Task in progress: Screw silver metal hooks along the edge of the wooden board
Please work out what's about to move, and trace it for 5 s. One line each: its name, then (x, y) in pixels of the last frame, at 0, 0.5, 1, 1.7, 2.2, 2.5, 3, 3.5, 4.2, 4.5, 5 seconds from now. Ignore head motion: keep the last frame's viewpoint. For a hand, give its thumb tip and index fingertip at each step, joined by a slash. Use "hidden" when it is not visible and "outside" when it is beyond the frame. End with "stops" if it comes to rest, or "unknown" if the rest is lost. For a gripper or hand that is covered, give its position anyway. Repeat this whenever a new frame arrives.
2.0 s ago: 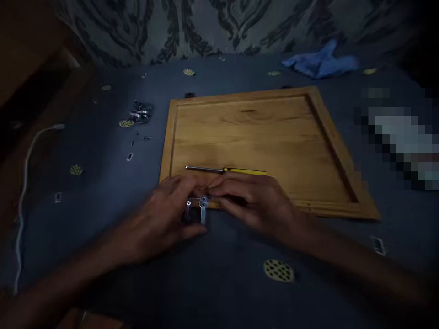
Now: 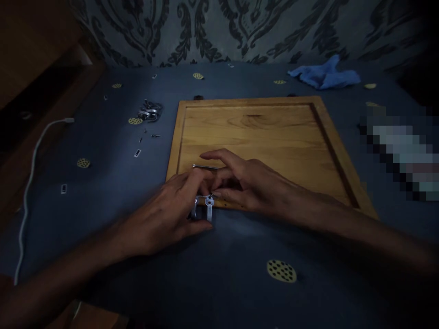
yellow and black screwdriver: (204, 167) (204, 167) (204, 167) (204, 167) (204, 167) (237, 171) (252, 169) (298, 137) (239, 165) stops
left hand: (209, 224)/(214, 194) (209, 224)/(209, 196) (209, 222)/(210, 193) (205, 222)/(213, 183) (205, 222)/(215, 184) (208, 223)/(215, 186) (208, 223)/(214, 185) (209, 222)/(212, 186) (211, 223)/(210, 189) stops

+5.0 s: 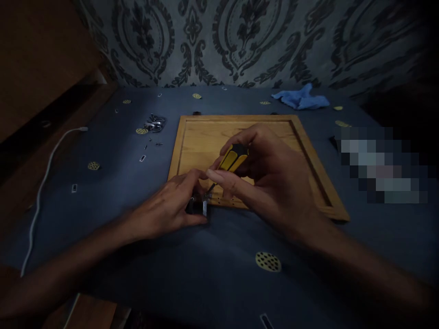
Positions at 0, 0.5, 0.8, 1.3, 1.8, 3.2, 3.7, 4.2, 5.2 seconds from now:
yellow and black screwdriver: (228, 163) (226, 163) (244, 153) (229, 160) (237, 155) (229, 164) (239, 158) (234, 157) (233, 158)
right hand: (203, 171)/(226, 160) (205, 170)/(221, 174) (210, 159)/(240, 168) (207, 166)/(232, 173) (206, 166)/(238, 172) (210, 176)/(222, 178) (208, 166)/(246, 176) stops

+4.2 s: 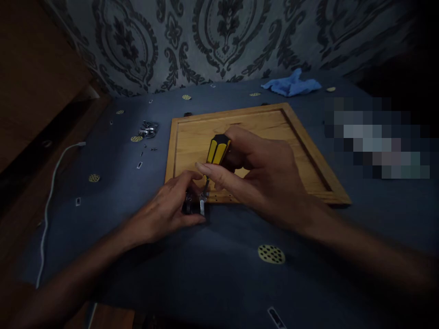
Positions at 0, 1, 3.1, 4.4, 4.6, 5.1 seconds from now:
yellow and black screwdriver: (215, 155) (215, 156) (211, 155) (208, 161) (220, 150) (213, 159)
right hand: (196, 165)/(231, 172) (197, 165)/(231, 171) (192, 171)/(204, 172) (190, 176)/(211, 170) (195, 166)/(224, 167) (196, 170)/(210, 169)

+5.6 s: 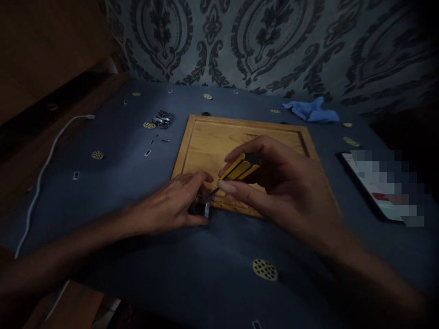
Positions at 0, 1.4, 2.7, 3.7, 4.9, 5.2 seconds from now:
yellow and black screwdriver: (235, 171) (235, 170) (234, 170) (239, 167) (242, 173) (246, 168)
right hand: (213, 182)/(228, 170) (216, 180)/(230, 183) (217, 181)/(223, 172) (217, 176)/(237, 177) (216, 182)/(243, 190) (220, 178)/(247, 188)

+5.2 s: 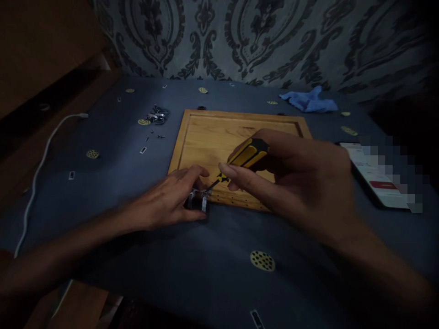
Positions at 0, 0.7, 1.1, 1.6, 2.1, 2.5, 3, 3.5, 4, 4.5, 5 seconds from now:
yellow and black screwdriver: (238, 159) (227, 166) (232, 165) (235, 159) (236, 158) (233, 164) (228, 167) (238, 156) (234, 159) (231, 164) (249, 153)
right hand: (212, 170)/(240, 179) (209, 180)/(224, 182) (205, 176)/(224, 168) (209, 173)/(224, 171) (209, 172)/(233, 172) (206, 174)/(236, 173) (204, 177)/(233, 179) (209, 169)/(244, 173) (208, 169)/(240, 175) (209, 179)/(228, 179) (212, 162)/(250, 169)

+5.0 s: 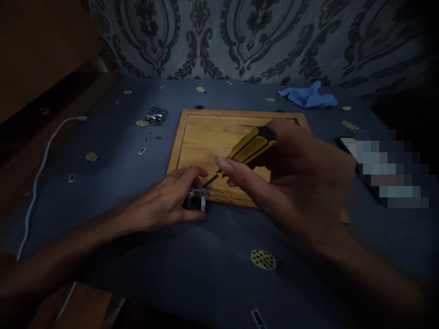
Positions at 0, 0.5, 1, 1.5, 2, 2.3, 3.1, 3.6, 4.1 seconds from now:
yellow and black screwdriver: (243, 151) (230, 158) (223, 161) (240, 153) (230, 158) (228, 160) (227, 162) (229, 162) (238, 153)
right hand: (207, 161)/(245, 168) (206, 165)/(243, 176) (202, 176)/(219, 167) (208, 160)/(243, 167) (205, 166)/(235, 171) (208, 165)/(238, 173) (204, 169)/(233, 173) (202, 173)/(229, 180) (210, 157)/(249, 172)

